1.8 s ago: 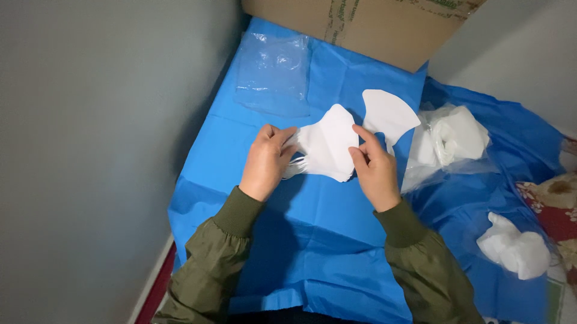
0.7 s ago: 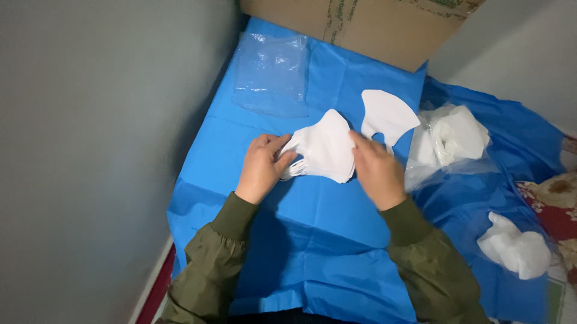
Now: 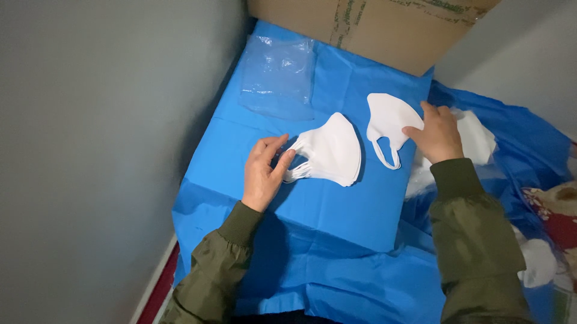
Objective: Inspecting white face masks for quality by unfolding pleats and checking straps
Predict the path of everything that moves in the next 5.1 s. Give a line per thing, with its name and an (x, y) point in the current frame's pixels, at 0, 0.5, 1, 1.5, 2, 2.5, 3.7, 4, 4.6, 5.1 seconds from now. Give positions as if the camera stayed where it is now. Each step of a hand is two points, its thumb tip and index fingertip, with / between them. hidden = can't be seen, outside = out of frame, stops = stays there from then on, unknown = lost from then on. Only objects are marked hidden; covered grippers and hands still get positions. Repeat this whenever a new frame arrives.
white face mask: (392, 117) (391, 117) (390, 118) (403, 108) (364, 125) (334, 145) (332, 148) (332, 148) (332, 148) hidden
white face mask: hidden hidden hidden (396, 121) (396, 121) (396, 121) (396, 121) (392, 118) (410, 115) (343, 141)
left hand: (294, 152)/(288, 135) (294, 152)/(289, 136) (293, 151)/(288, 137) (290, 152)/(288, 136) (319, 144)/(315, 111) (293, 152)/(295, 135) (297, 151)/(289, 135) (296, 151)/(290, 136) (284, 144)/(281, 124) (302, 145)/(306, 122)
right hand: (405, 126)/(425, 105) (406, 127)/(419, 108) (406, 131)/(416, 111) (431, 116)/(433, 112) (391, 148)/(396, 122) (361, 160)/(362, 139) (401, 129)/(415, 97) (403, 126)/(414, 100) (437, 112)/(438, 106) (370, 148)/(373, 127)

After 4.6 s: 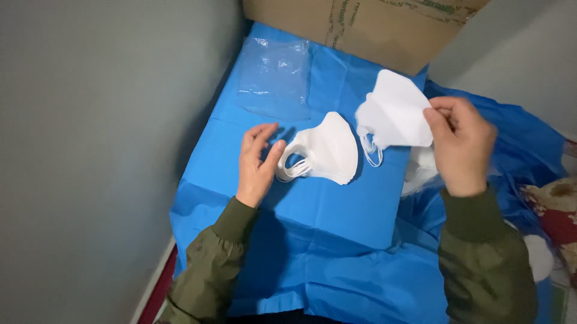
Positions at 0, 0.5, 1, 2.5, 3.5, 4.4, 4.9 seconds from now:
white face mask: (398, 110) (338, 139) (324, 145) (330, 146) hidden hidden hidden
white face mask: hidden (389, 118) (389, 118) (394, 105) (328, 146) hidden hidden
stack of white face masks: (328, 154) (328, 154) (328, 154) (328, 154) (328, 154) (351, 154) (351, 181)
left hand: (280, 144)/(278, 125) (299, 145)/(302, 123) (291, 159)/(292, 143) (297, 147)/(286, 116) (296, 155)/(287, 131) (336, 148)/(314, 134) (321, 187)/(317, 157)
right hand: (430, 111)/(432, 104) (365, 147)/(368, 126) (354, 154)/(346, 139) (423, 114)/(421, 111) (353, 154)/(362, 135) (338, 168)/(364, 142) (336, 189)/(353, 152)

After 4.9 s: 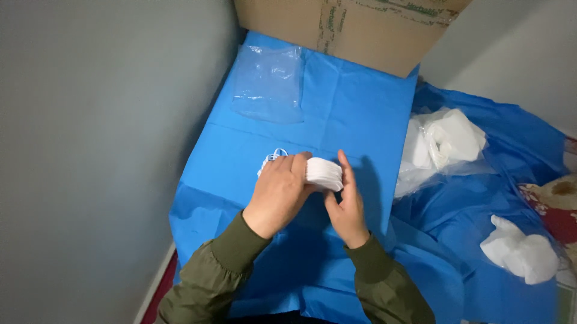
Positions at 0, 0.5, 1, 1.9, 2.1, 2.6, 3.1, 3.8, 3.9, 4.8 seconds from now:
clear plastic bag: (269, 83) (269, 83) (269, 83) (269, 83) (269, 83) (269, 83) (269, 83) (267, 78) (268, 85) (275, 102)
left hand: (314, 188)/(308, 158) (316, 188)/(306, 166) (321, 184)/(306, 169) (322, 186)/(305, 164) (321, 187)/(304, 165) (274, 201)/(276, 174) (275, 150)/(265, 134) (251, 102)/(255, 99) (257, 114)/(258, 105) (263, 117)/(261, 117)
right hand: (330, 190)/(344, 152) (326, 186)/(341, 153) (323, 186)/(340, 153) (321, 190)/(331, 150) (326, 190)/(337, 151) (332, 181)/(349, 145) (325, 181)/(337, 151) (322, 181)/(333, 152) stops

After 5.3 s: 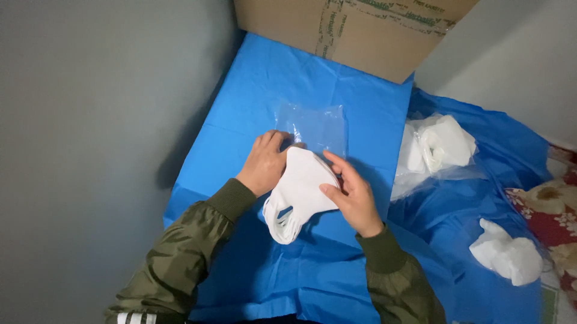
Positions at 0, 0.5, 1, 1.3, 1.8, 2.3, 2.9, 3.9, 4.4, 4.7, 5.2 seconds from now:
stack of white face masks: (304, 184) (306, 181) (303, 180) (303, 180) (309, 177) (310, 176) (297, 169) (295, 164) (300, 146) (292, 132) (283, 125)
clear plastic bag: (311, 135) (309, 134) (314, 131) (319, 132) (321, 135) (318, 133) (302, 131) (299, 132) (294, 133) (286, 131) (279, 128)
left hand: (292, 156)/(295, 148) (294, 144)/(301, 139) (285, 145)/(292, 134) (291, 145)/(298, 136) (290, 153)/(300, 147) (301, 161)/(272, 131) (291, 166)/(279, 154) (276, 167)/(278, 160) (275, 166)/(272, 161) (278, 175)/(264, 140) (264, 176)/(266, 143)
right hand: (323, 187)/(328, 153) (322, 182)/(319, 158) (319, 185)/(308, 166) (321, 188)/(308, 170) (324, 184)/(319, 164) (331, 180)/(329, 161) (309, 207)/(307, 161) (315, 172)/(290, 158) (302, 158)/(288, 136) (291, 142)/(271, 121) (294, 145)/(274, 119)

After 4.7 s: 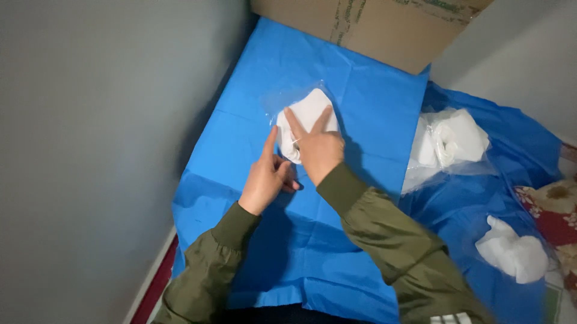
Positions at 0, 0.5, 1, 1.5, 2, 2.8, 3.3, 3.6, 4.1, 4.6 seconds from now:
left hand: (290, 164)/(276, 129) (275, 165)/(278, 131) (289, 167)/(297, 158) (294, 150)/(294, 118) (305, 132)/(311, 114) (306, 171)/(306, 166) (314, 168)/(287, 135) (301, 181)/(290, 164) (311, 153)/(319, 121) (309, 152)/(320, 130)
right hand: (303, 132)/(284, 110) (306, 135)/(287, 108) (321, 162)/(313, 139) (310, 155)/(315, 131) (319, 154)/(316, 130) (318, 179)/(318, 155) (314, 178)/(318, 156) (318, 186)/(323, 165) (299, 197)/(312, 166) (322, 199)/(319, 177)

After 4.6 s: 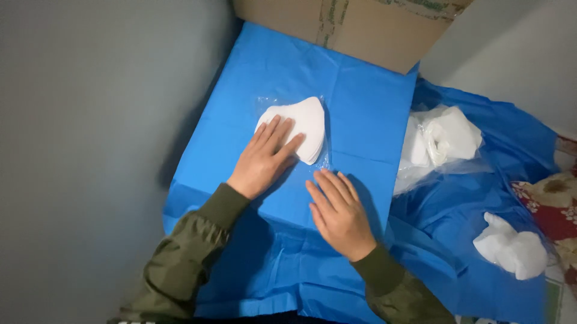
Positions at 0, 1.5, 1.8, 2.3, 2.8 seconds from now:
stack of white face masks: (294, 129) (303, 142) (301, 145) (343, 203) (521, 162)
clear plastic bag: (293, 131) (302, 143) (300, 146) (342, 203) (521, 159)
left hand: (296, 157)/(305, 135) (286, 161)/(273, 156) (286, 163)/(259, 133) (331, 224)/(333, 197) (311, 194)/(310, 171)
right hand: (310, 205)/(305, 183) (333, 158)/(334, 163) (331, 160)/(334, 165) (362, 217)/(385, 174) (529, 185)/(556, 166)

